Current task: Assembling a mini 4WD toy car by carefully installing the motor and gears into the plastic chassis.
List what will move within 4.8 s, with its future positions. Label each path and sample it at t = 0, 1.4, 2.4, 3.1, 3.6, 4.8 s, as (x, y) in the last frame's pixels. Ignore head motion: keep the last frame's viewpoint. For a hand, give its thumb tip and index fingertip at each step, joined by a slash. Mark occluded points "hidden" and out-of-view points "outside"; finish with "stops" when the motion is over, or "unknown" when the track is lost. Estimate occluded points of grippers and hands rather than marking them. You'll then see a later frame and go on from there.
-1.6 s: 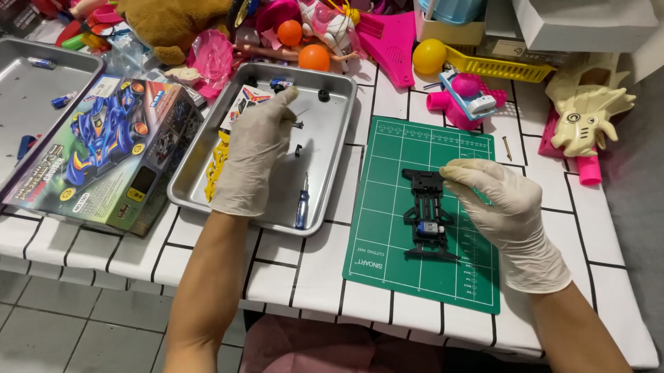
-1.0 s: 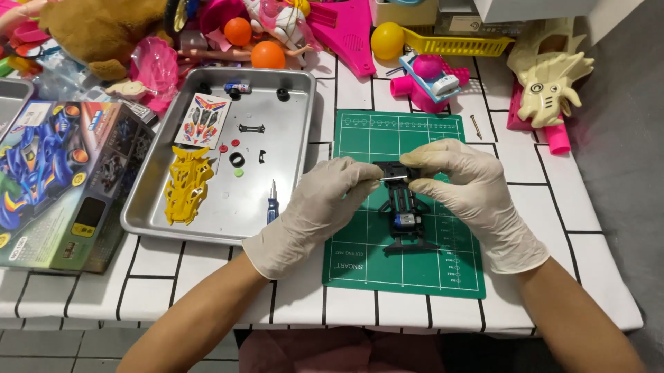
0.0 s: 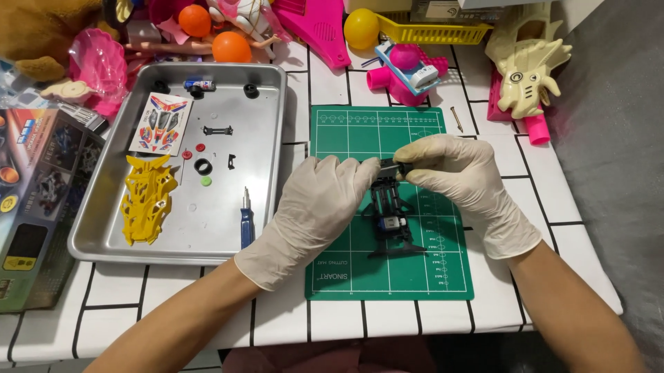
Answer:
black plastic wheel hub: (404, 168) (403, 171) (395, 176) (401, 176) (391, 187) (398, 180)
thin metal axle: (387, 168) (385, 172) hidden (381, 181) (371, 194) (379, 187)
left hand: (359, 178)/(370, 171) (351, 178)/(366, 171) (352, 179)/(368, 176) (352, 183)/(365, 178) (336, 193)/(360, 184) (346, 194)/(367, 189)
right hand: (401, 178)/(404, 153) (400, 180)/(402, 155) (389, 181)/(391, 163) (400, 184)/(398, 167) (391, 195)/(389, 176) (396, 187)/(393, 168)

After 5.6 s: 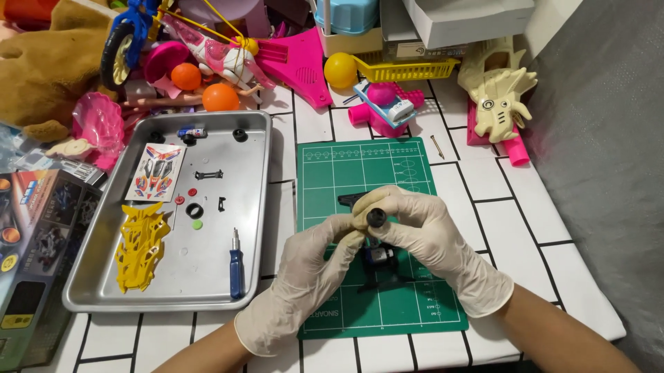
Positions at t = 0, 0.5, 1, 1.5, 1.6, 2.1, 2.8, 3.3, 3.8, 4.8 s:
black plastic wheel hub: (377, 218) (351, 223) (354, 229) hidden hidden hidden hidden hidden (354, 228) (351, 227)
left hand: (359, 239)/(364, 225) (351, 231)/(350, 209) (359, 231)/(357, 210) (356, 235)/(362, 220) (368, 233)/(376, 220) (367, 231)/(378, 238) (352, 237)/(350, 217) (355, 236)/(357, 222) (354, 233)/(354, 216) (356, 232)/(354, 217)
right hand: (369, 225)/(360, 221) (369, 224)/(364, 211) (369, 225)/(360, 233) (366, 237)/(351, 235) (365, 237)/(348, 240) (367, 240)/(365, 260) (366, 232)/(361, 218) (365, 232)/(363, 228) (363, 228)/(367, 233) (373, 221)/(376, 235)

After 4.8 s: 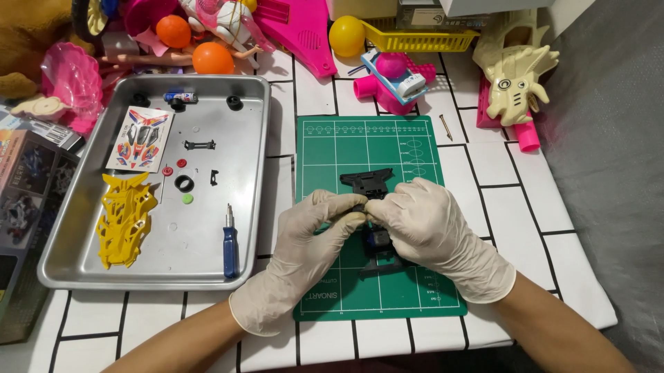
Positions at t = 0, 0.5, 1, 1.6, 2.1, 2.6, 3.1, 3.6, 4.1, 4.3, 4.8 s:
right hand: (383, 203)/(384, 218) (372, 207)/(376, 213) (371, 204)/(370, 210) (378, 206)/(372, 208) (375, 208)/(369, 206) (371, 211)/(372, 211) (371, 212)/(369, 214) (369, 209)/(370, 216) (365, 211)/(364, 218) (372, 211)/(368, 220) (371, 213)/(360, 215)

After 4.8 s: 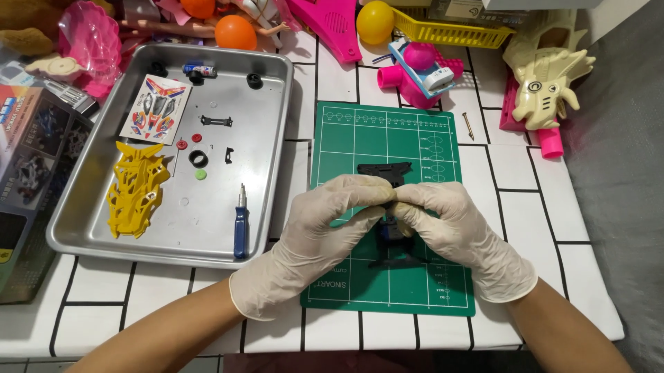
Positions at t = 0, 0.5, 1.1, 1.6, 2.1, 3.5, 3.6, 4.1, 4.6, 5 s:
black plastic wheel hub: (389, 195) (391, 188) (398, 182) (411, 185) (395, 197) (393, 203) stops
black rubber tire ring: (198, 159) (202, 148) (207, 138) (405, 187) (394, 197) (388, 203) stops
left hand: (393, 206)/(396, 192) (250, 117)/(230, 123) (207, 148)/(217, 135) (398, 196)/(401, 164) (391, 204)/(391, 177) (390, 210)/(390, 185) (390, 210)/(390, 185) (388, 212)/(387, 185) stops
right hand: (391, 205)/(380, 206) (399, 196)/(394, 183) (405, 190)/(397, 184) (418, 180)/(409, 180) (402, 197)/(396, 197) (401, 201)/(396, 202) (401, 202)/(396, 203) (398, 204)/(392, 204) (398, 204)/(391, 206) (401, 203)/(391, 200)

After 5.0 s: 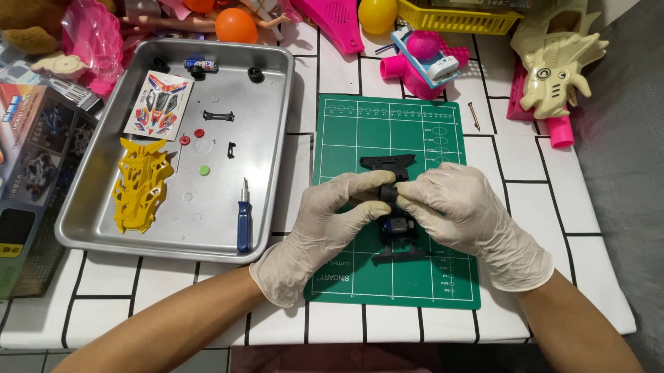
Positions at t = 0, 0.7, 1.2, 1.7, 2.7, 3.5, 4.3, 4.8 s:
right hand: (403, 196)/(393, 193) (407, 199)/(396, 200) (403, 198)/(391, 197) (404, 199)/(396, 201) (407, 197)/(395, 203) (406, 197)/(386, 196) (404, 199)/(389, 206) (393, 196)/(405, 208)

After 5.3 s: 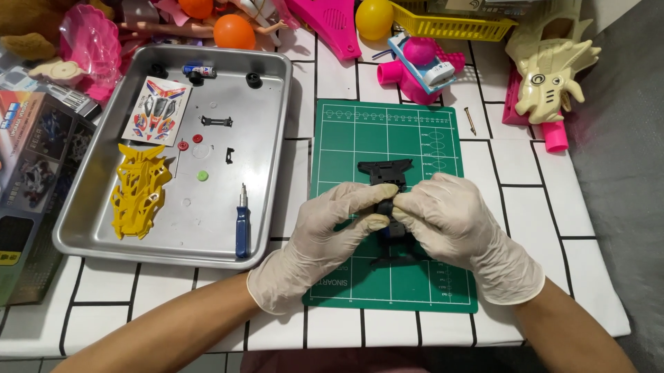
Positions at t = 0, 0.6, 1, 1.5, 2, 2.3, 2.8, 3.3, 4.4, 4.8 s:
left hand: (391, 216)/(390, 187) (386, 203)/(389, 184) (386, 204)/(382, 180) (389, 212)/(382, 189) (391, 206)/(391, 184) (384, 208)/(380, 187) (385, 210)/(382, 193) (387, 214)/(383, 198) (383, 206)/(382, 182) (390, 216)/(384, 192)

